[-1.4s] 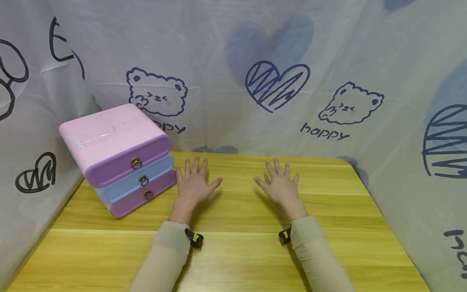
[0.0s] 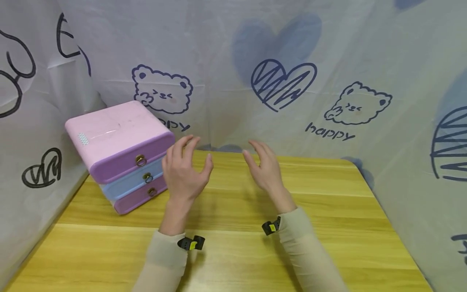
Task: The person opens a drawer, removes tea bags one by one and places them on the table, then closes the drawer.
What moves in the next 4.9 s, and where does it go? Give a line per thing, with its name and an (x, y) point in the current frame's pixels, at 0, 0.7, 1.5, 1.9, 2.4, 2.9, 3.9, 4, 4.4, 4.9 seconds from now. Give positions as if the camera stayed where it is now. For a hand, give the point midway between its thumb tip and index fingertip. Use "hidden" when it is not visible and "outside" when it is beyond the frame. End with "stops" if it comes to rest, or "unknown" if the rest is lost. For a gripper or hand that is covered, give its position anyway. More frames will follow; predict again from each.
pink three-drawer organizer: (127, 152) (127, 152) (127, 152) (127, 151) (128, 151) (137, 152) (189, 150) (195, 150) (221, 151) (236, 147)
purple drawer with ring pull: (139, 161) (139, 161) (139, 161) (140, 160) (140, 161) (148, 162) (194, 163) (200, 163) (222, 163) (235, 159)
left hand: (204, 146) (147, 137) (97, 144) (96, 146) (94, 149) (101, 148) (159, 140) (166, 140) (190, 138) (208, 133)
right hand: (244, 145) (208, 134) (171, 123) (164, 123) (165, 125) (174, 127) (224, 133) (230, 134) (252, 139) (267, 138)

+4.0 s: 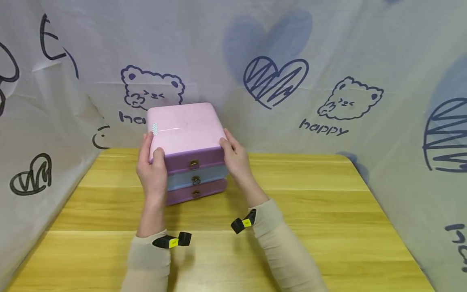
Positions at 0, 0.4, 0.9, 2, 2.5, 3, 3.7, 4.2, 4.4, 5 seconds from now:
pink three-drawer organizer: (188, 150) (214, 150) (230, 146) (231, 143) stops
purple drawer with ring pull: (193, 163) (216, 162) (230, 158) (231, 154) stops
left hand: (158, 141) (183, 139) (201, 132) (204, 129) (202, 128) (193, 134) (226, 158) (237, 159) stops
right hand: (223, 133) (245, 137) (261, 136) (262, 133) (263, 135) (265, 139) (263, 143) stops

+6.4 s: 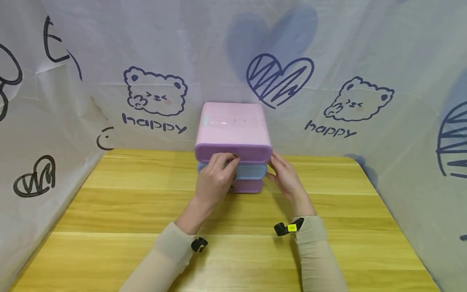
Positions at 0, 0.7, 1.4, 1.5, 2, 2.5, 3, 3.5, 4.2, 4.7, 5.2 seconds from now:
purple drawer with ring pull: (234, 154) (234, 156) (234, 162) (233, 163) (234, 166) (234, 169) (234, 172) (234, 175) stops
left hand: (234, 160) (235, 162) (235, 169) (235, 171) (236, 178) (237, 183) (238, 190) (238, 197) (240, 201) (239, 200) (232, 175)

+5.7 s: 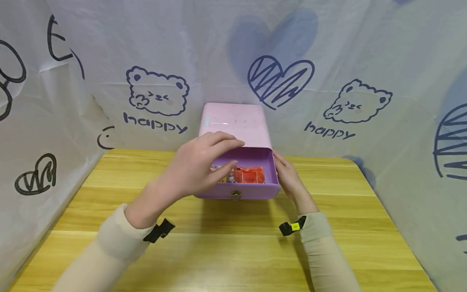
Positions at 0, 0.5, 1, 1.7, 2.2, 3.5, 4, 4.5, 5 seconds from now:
black tea bag with yellow label: (223, 178) (223, 178) (223, 178) (227, 175) (227, 175) (225, 174) (223, 173) (219, 167) (213, 159)
left hand: (238, 155) (235, 165) (227, 170) (227, 171) (224, 170) (229, 171) (230, 169) (225, 157) (217, 147)

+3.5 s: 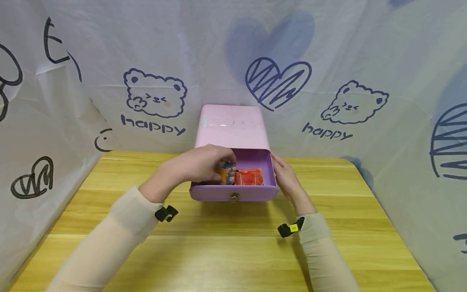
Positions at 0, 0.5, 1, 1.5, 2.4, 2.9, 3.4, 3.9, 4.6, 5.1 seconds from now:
black tea bag with yellow label: (223, 176) (220, 175) (216, 169) (211, 161) (186, 158) (172, 163) (164, 168) (161, 169) (152, 169) (145, 169)
left hand: (227, 172) (228, 170) (223, 159) (215, 149) (191, 144) (176, 147) (169, 153) (170, 157) (164, 157) (154, 158)

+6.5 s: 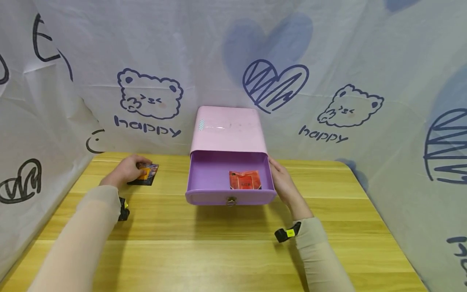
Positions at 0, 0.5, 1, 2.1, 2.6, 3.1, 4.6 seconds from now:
left hand: (152, 166) (151, 167) (152, 165) (159, 151) (169, 155) (183, 158) (241, 176)

